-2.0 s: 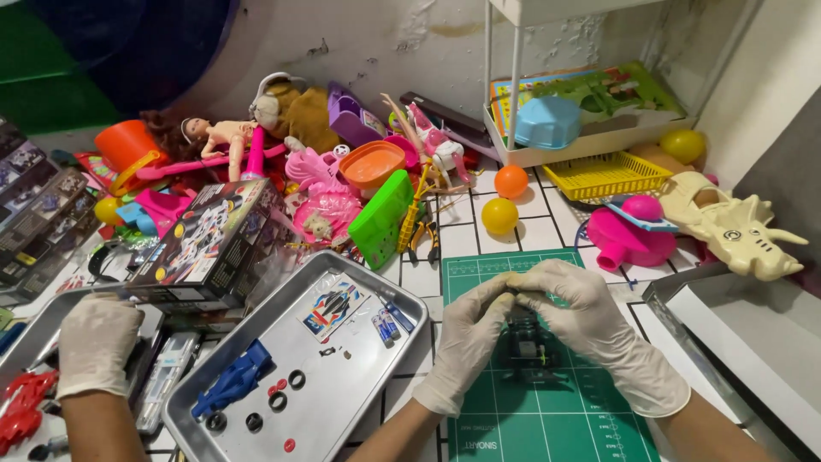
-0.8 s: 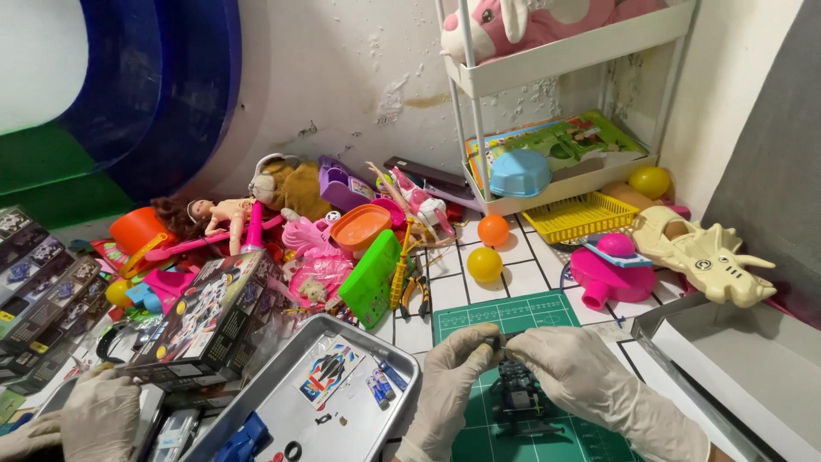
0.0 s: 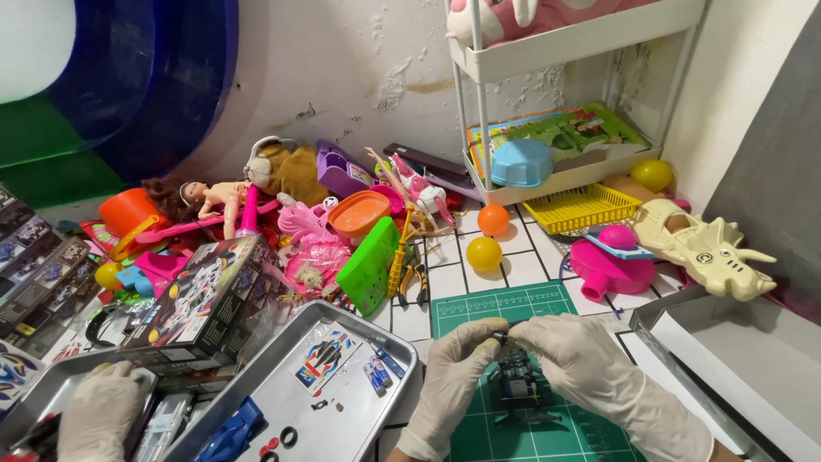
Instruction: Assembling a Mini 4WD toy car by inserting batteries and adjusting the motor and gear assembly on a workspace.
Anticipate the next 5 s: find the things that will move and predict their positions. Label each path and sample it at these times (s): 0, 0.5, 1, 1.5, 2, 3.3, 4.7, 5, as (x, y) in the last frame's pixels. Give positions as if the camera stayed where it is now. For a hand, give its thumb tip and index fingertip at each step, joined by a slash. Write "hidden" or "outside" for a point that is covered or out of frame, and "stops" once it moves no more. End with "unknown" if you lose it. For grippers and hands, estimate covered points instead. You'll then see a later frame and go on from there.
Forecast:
left hand: (498, 340)/(504, 326) (492, 340)/(503, 327) (500, 345)/(501, 327) (503, 350)/(501, 331) (499, 348)/(499, 337) (506, 359)/(507, 340) (501, 358)/(506, 346) (494, 343)/(496, 324)
right hand: (535, 342)/(514, 335) (534, 346)/(507, 337) (530, 353)/(507, 338) (521, 354)/(503, 355) (542, 357)/(506, 338) (516, 354)/(512, 370) (511, 357)/(495, 347) (511, 346)/(495, 351)

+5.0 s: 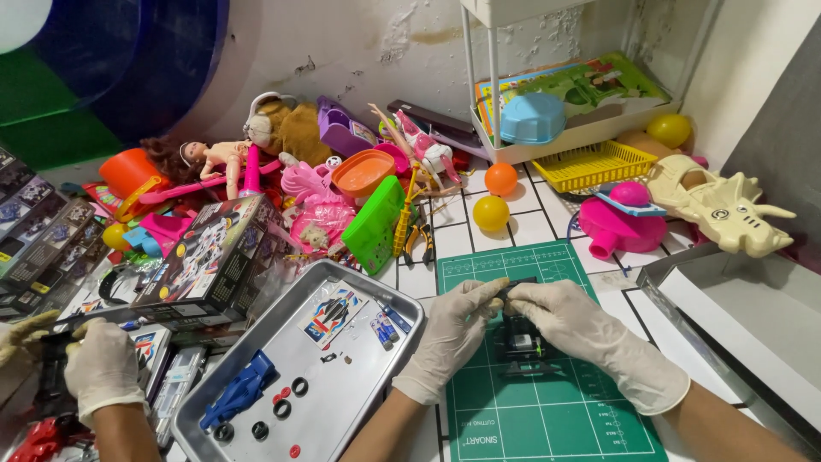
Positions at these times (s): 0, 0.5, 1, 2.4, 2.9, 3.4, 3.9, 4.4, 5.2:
left hand: (499, 298)/(501, 280) (501, 308)/(504, 293) (504, 313)/(509, 293) (501, 298)/(507, 295) (490, 291)/(496, 289) (493, 293)/(498, 297) (492, 293)/(498, 295) (491, 290)/(497, 290) (494, 292)/(497, 286)
right hand: (515, 301)/(499, 306) (520, 310)/(501, 307) (540, 315)/(510, 308) (518, 305)/(509, 297) (511, 303)/(506, 300) (516, 305)/(510, 304) (515, 304)/(512, 303) (516, 295)/(505, 301) (517, 293)/(508, 302)

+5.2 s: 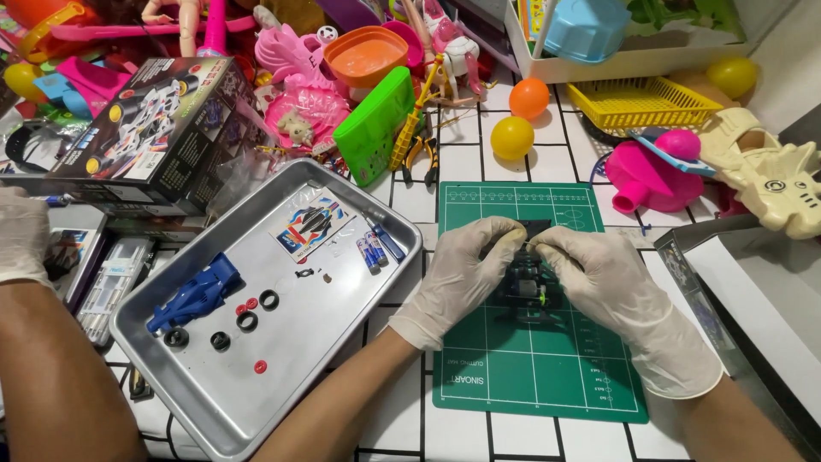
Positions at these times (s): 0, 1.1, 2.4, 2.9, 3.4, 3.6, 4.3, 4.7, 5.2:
black wheel with metal axle: (527, 248) (529, 246) (525, 239) (525, 231) (526, 231) (528, 234) (530, 239) (535, 237) (540, 248)
left hand: (520, 236)/(523, 230) (525, 253)/(528, 230) (526, 249)/(531, 220) (518, 242)/(531, 217) (518, 239)/(522, 218) (518, 241)/(524, 221) (528, 254)/(529, 227) (530, 252)/(534, 225) (416, 276)/(407, 266)
right hand: (544, 241)/(531, 250) (543, 244)/(525, 256) (542, 242)/(524, 255) (547, 247)/(538, 234) (546, 242)/(543, 233) (546, 248)/(544, 235) (550, 246)/(547, 248) (552, 253)/(547, 234) (548, 261)/(541, 238)

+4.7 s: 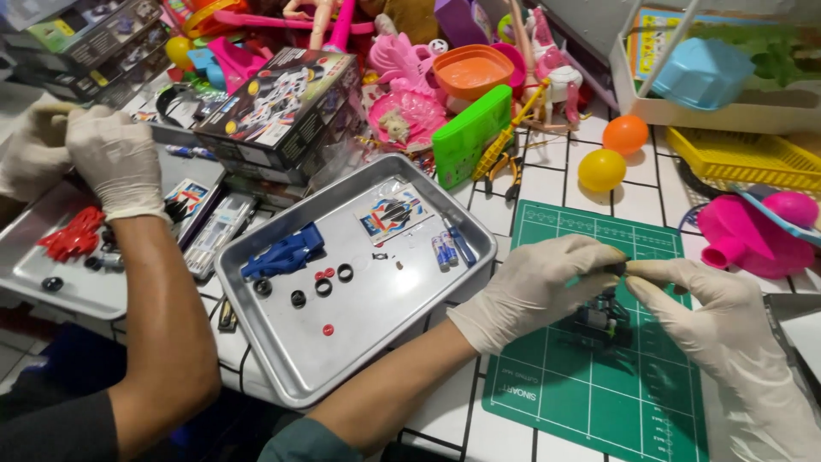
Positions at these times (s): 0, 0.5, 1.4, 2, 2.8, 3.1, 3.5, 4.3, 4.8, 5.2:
black rubber tire: (345, 272) (345, 272) (497, 262) (607, 255) (615, 262) (617, 262) (619, 263) stops
left hand: (613, 281)/(623, 255) (495, 279)/(488, 267) (594, 307)/(618, 285) (596, 257)/(614, 240) (612, 267)/(621, 247) (612, 268)/(618, 249) (610, 268)/(620, 251) (623, 272)/(630, 245) stops
right hand: (634, 288)/(631, 268) (627, 295)/(624, 271) (626, 294)/(617, 268) (629, 274)/(623, 263) stops

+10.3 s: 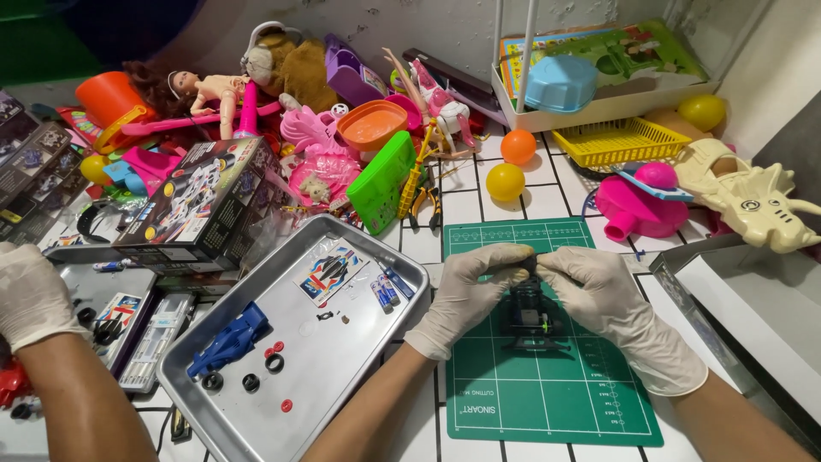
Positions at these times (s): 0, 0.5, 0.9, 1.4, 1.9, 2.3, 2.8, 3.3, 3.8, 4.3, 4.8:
black wheel with metal axle: (531, 266) (532, 266) (528, 267) (534, 264) (534, 267) (535, 267) (529, 277) (527, 286) (529, 282) (531, 268) (527, 275)
black rubber tire: (529, 264) (529, 264) (527, 266) (531, 263) (531, 265) (532, 267) (526, 276) (524, 286) (527, 281) (529, 266) (525, 274)
left hand: (533, 270)/(532, 247) (527, 268)/(528, 254) (524, 256)/(530, 261) (533, 266)/(539, 250) (537, 271)/(538, 249) (533, 256)/(538, 250) (527, 256)/(533, 264) (527, 265)/(536, 275) (530, 270)/(532, 271) (529, 279)/(529, 258) (528, 286)/(523, 268)
right hand: (540, 263)/(532, 268) (538, 265)/(530, 276) (535, 265)/(530, 275) (540, 265)/(536, 276) (539, 266)/(539, 278) (542, 266)/(542, 272) (538, 271)/(543, 282) (533, 280)/(539, 293) (532, 280)/(538, 292) (539, 279)/(535, 266) (535, 284)/(526, 280)

